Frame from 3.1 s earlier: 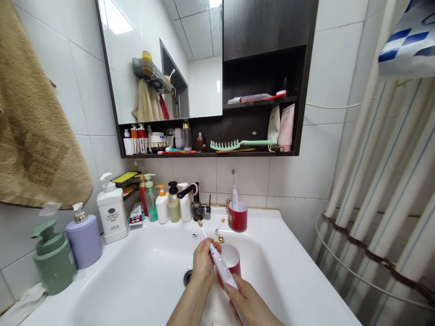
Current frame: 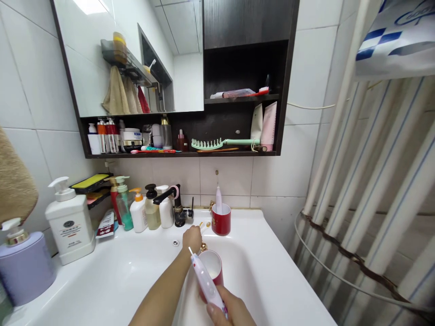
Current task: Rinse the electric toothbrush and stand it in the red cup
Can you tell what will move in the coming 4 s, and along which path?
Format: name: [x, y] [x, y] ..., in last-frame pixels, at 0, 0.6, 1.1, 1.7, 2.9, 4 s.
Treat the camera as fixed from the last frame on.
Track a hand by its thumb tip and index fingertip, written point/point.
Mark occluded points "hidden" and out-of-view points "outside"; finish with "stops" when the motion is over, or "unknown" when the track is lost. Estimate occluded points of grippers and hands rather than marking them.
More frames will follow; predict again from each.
white brush head with yellow bristles: [200, 227] [176, 242] [180, 245] [181, 243] [186, 246] [185, 243]
left hand: [199, 236]/[202, 235] [184, 241]/[183, 249] [188, 244]/[184, 254] [189, 247]/[186, 257] [196, 250]/[198, 261] [196, 249]/[199, 260]

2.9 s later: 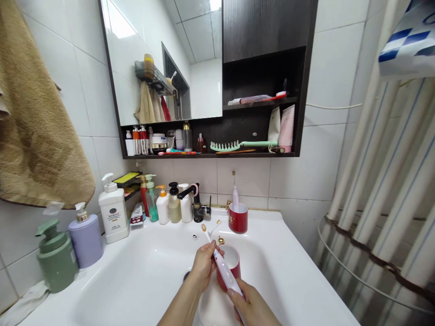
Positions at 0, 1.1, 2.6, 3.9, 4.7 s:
pink and blue electric toothbrush handle: [229, 280] [230, 279] [230, 277] [231, 279] [238, 273]
white brush head with yellow bristles: [207, 235] [207, 233] [208, 234] [209, 235] [220, 214]
left hand: [216, 239]/[218, 249] [216, 238]/[220, 248] [216, 240]/[217, 248] [215, 239]/[219, 249] [236, 248]/[237, 252]
right hand: [225, 286]/[226, 294] [226, 283]/[224, 289] [229, 286]/[225, 288] [228, 285]/[225, 291] [234, 267]/[230, 269]

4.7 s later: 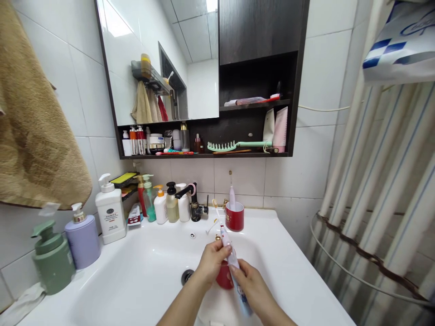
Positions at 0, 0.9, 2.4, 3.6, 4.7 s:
pink and blue electric toothbrush handle: [235, 268] [223, 247] [233, 199] [252, 204] [252, 204]
pink and blue electric toothbrush handle: [232, 198] [232, 198] [254, 199] [240, 255] [218, 270]
red cup with gold ornament: [224, 274] [229, 274] [236, 216] [254, 221] [254, 221]
red cup with gold ornament: [235, 217] [235, 217] [252, 221] [228, 265] [228, 265]
white brush head with yellow bristles: [217, 212] [218, 212] [232, 178] [250, 179] [250, 179]
white brush head with olive bristles: [230, 177] [230, 177] [251, 178] [225, 213] [200, 230]
left hand: [233, 245]/[234, 249] [224, 272]/[230, 269] [234, 216]/[236, 213] [221, 247]/[223, 246] [206, 240]/[207, 241]
right hand: [230, 264]/[227, 265] [222, 244]/[223, 248] [252, 206]/[250, 206] [235, 262]/[232, 247] [219, 278]/[213, 273]

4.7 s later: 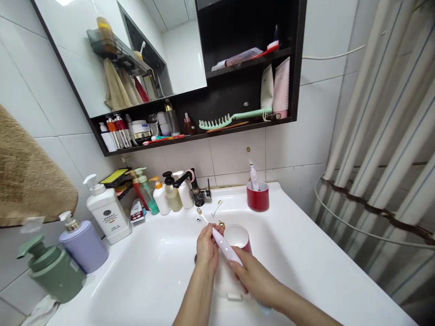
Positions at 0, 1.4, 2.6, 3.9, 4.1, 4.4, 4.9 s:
pink and blue electric toothbrush handle: [230, 254] [229, 256] [248, 253] [247, 263] [248, 261] stops
white brush head with olive bristles: [204, 217] [204, 223] [222, 203] [230, 202] stops
left hand: [212, 225]/[214, 225] [213, 228]/[214, 230] [220, 209]/[218, 208] [222, 222]/[224, 219] [224, 222]/[224, 220] [228, 223]/[227, 223] [233, 223]/[232, 225]
right hand: [232, 260]/[225, 256] [232, 266]/[228, 263] [253, 268]/[244, 251] [247, 265]/[244, 271] [249, 268]/[242, 260] stops

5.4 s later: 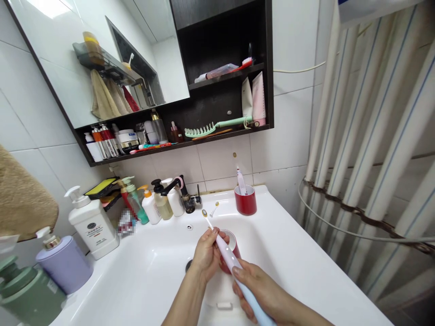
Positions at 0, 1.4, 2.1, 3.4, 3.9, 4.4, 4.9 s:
pink and blue electric toothbrush handle: [242, 184] [242, 184] [242, 184] [240, 183] [243, 197] [213, 242] [203, 273]
pink and blue electric toothbrush handle: [238, 273] [223, 208] [223, 183] stops
red cup with gold ornament: [245, 200] [245, 200] [245, 200] [242, 204] [246, 216] [223, 266] [219, 272]
red cup with gold ornament: [230, 249] [229, 234] [226, 199] stops
white brush head with brownish bristles: [209, 221] [218, 180] [222, 162] stops
white brush head with yellow bristles: [236, 160] [236, 160] [236, 160] [235, 160] [234, 168] [198, 206] [169, 218]
left hand: [219, 230]/[218, 231] [225, 234]/[227, 232] [226, 201]/[229, 199] [206, 212]/[224, 240] [215, 236]/[217, 244] [209, 226]/[207, 224] [183, 238]/[184, 238]
right hand: [233, 264]/[227, 271] [225, 211]/[226, 207] [231, 205]/[231, 196] [233, 189]/[235, 196] [246, 218]/[247, 217] [226, 272]/[228, 274] [223, 275]/[221, 272]

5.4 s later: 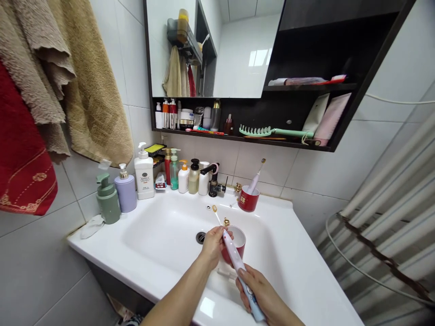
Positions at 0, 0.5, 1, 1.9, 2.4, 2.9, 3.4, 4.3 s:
pink and blue electric toothbrush handle: [241, 270] [233, 258] [232, 263] [248, 246] [252, 245] [238, 258] [240, 260] [240, 264]
white brush head with yellow bristles: [217, 216] [212, 215] [205, 213] [223, 194] [230, 200] stops
white brush head with olive bristles: [238, 200] [238, 200] [238, 200] [238, 200] [230, 199] [219, 208] [216, 212] [219, 214]
left hand: [225, 225]/[227, 229] [218, 225]/[219, 225] [211, 222]/[212, 222] [228, 200]/[227, 201] [229, 204]/[233, 204] [223, 214]/[221, 217] [221, 217]/[219, 221] [225, 220]/[223, 224]
right hand: [237, 265]/[235, 278] [233, 266]/[230, 265] [234, 268]/[234, 276] [249, 251]/[243, 250] [252, 250]/[246, 248] [238, 262]/[233, 265] [239, 262]/[234, 268] [240, 263]/[237, 272]

